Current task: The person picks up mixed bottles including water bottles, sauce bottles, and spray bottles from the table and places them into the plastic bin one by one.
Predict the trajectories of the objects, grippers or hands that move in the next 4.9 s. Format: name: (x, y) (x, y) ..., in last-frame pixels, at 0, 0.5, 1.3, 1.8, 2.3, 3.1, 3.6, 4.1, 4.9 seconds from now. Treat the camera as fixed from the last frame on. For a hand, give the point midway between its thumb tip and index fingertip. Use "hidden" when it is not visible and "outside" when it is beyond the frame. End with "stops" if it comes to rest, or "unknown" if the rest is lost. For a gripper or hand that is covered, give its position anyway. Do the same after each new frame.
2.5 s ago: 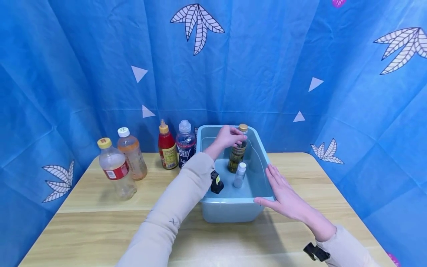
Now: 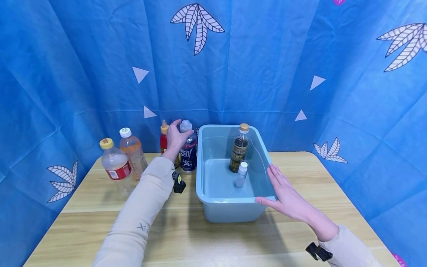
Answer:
blue-label sports drink bottle: (188, 148) (188, 148) (188, 148) (185, 147) (184, 144) (183, 131) (188, 123) (208, 126) (228, 145)
left hand: (183, 124) (183, 125) (183, 124) (180, 122) (178, 116) (178, 98) (185, 88) (206, 92) (231, 115)

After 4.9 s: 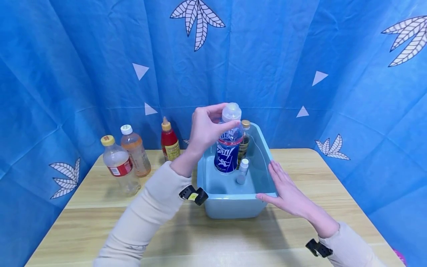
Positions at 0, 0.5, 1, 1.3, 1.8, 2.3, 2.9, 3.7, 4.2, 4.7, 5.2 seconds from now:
blue-label sports drink bottle: (228, 142) (236, 153) (242, 162) (245, 164) (247, 168) (247, 170) (248, 174) stops
left hand: (231, 112) (240, 126) (246, 135) (248, 139) (251, 143) (252, 147) (254, 153) (254, 156) (256, 158) (254, 153) (243, 145)

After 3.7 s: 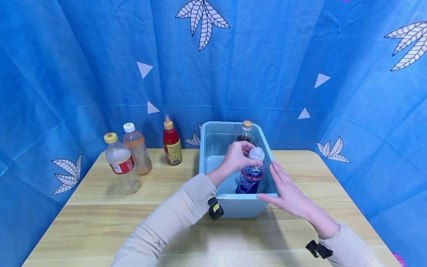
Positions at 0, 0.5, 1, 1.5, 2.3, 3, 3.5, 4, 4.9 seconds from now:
left hand: (256, 156) (258, 158) (257, 153) (246, 145) (213, 147) (181, 150) (156, 151) (135, 150) (106, 145)

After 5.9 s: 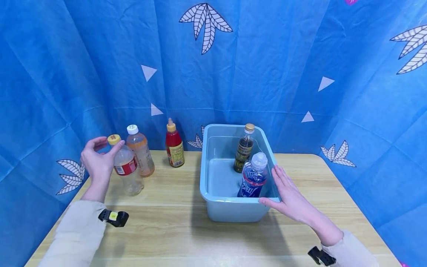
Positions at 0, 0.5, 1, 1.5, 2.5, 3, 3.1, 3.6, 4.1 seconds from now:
clear cola bottle with red label and yellow cap: (125, 166) (125, 166) (127, 165) (132, 164) (157, 150) (169, 138) (171, 135) (180, 125) (192, 115)
left hand: (109, 138) (111, 138) (110, 139) (116, 133) (144, 117) (158, 102) (160, 99) (172, 84) (186, 72)

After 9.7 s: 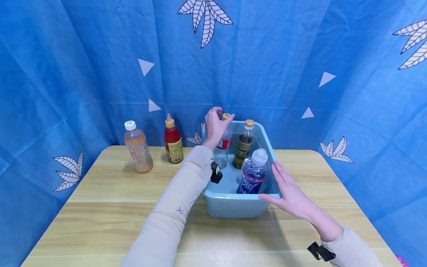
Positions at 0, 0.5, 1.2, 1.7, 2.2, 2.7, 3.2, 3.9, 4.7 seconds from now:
left hand: (225, 111) (220, 104) (200, 108) (187, 116) (177, 122) (170, 123) stops

